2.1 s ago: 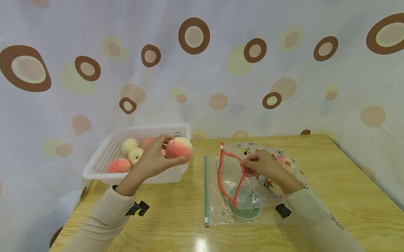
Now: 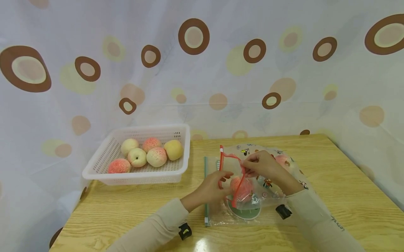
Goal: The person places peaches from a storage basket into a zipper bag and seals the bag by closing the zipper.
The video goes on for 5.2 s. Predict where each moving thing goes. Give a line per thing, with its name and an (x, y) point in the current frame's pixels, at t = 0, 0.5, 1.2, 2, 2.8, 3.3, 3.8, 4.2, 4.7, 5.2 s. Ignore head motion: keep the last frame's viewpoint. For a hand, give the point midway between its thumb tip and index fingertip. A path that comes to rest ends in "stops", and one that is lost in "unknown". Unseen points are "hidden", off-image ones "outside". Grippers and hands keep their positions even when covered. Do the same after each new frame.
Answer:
pink and cream peach: (119, 167) (119, 167) (119, 167) hidden (122, 166) (122, 166) (122, 166) (122, 166) (119, 162) (130, 145)
left hand: (236, 179) (230, 177) (202, 171) (142, 151) (132, 160) (130, 162) (131, 163) (131, 163) (127, 160) (140, 142)

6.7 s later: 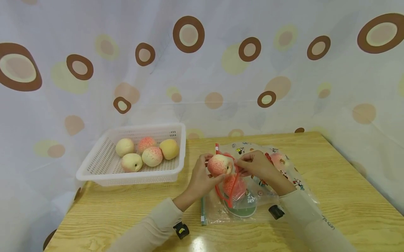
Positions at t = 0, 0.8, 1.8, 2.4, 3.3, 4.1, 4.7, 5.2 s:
pink-red peach: (235, 187) (235, 187) (235, 187) (250, 187) (261, 185) (257, 187) stops
pink and cream peach: (219, 166) (223, 165) hidden hidden (257, 167) hidden hidden hidden
clear cartoon-print bag with red zipper: (259, 176) (259, 176) (259, 176) (262, 174) (271, 170) (260, 178) stops
left hand: (223, 163) (223, 160) (219, 173) (230, 175) (243, 171) (217, 182) stops
right hand: (238, 163) (237, 163) (237, 164) (245, 157) (266, 141) (239, 163) stops

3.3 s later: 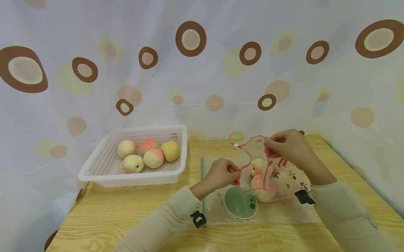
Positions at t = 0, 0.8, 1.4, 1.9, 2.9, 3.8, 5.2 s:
clear cartoon-print bag with red zipper: (271, 172) (260, 180) stops
left hand: (243, 172) (217, 184) (218, 185) (218, 185) (204, 169) (149, 149) (143, 161)
right hand: (266, 143) (240, 165) stops

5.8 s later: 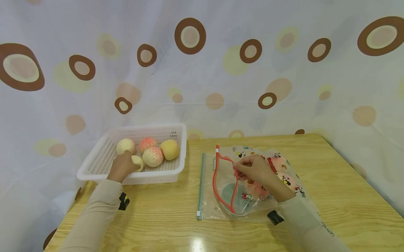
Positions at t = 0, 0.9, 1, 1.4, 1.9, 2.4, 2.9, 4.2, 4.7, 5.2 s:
pale yellow peach: (134, 164) (135, 165) (135, 165) (132, 161) (146, 146) (186, 152) (210, 179) (231, 192) (235, 192) (235, 192)
left hand: (143, 161) (141, 164) (143, 164) (140, 156) (154, 142) (193, 149) (216, 173) (230, 185) stops

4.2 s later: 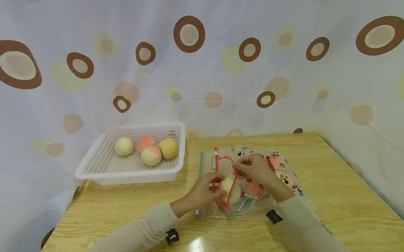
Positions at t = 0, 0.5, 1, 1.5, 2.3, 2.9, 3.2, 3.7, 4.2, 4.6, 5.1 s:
left hand: (229, 183) (230, 182) (229, 183) (225, 181) (181, 144) (163, 146) (161, 150) (161, 151) (160, 153) (157, 157) (157, 154)

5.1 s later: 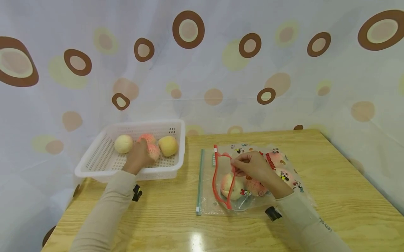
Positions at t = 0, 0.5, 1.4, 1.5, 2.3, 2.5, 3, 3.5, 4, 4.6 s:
pink-speckled cream peach: (151, 152) (155, 136) (214, 168) (214, 167) (219, 166) (219, 166) (222, 168) stops
left hand: (157, 151) (161, 136) (218, 167) (218, 165) (223, 163) (220, 161) (220, 165) (227, 166) (228, 167) (218, 160)

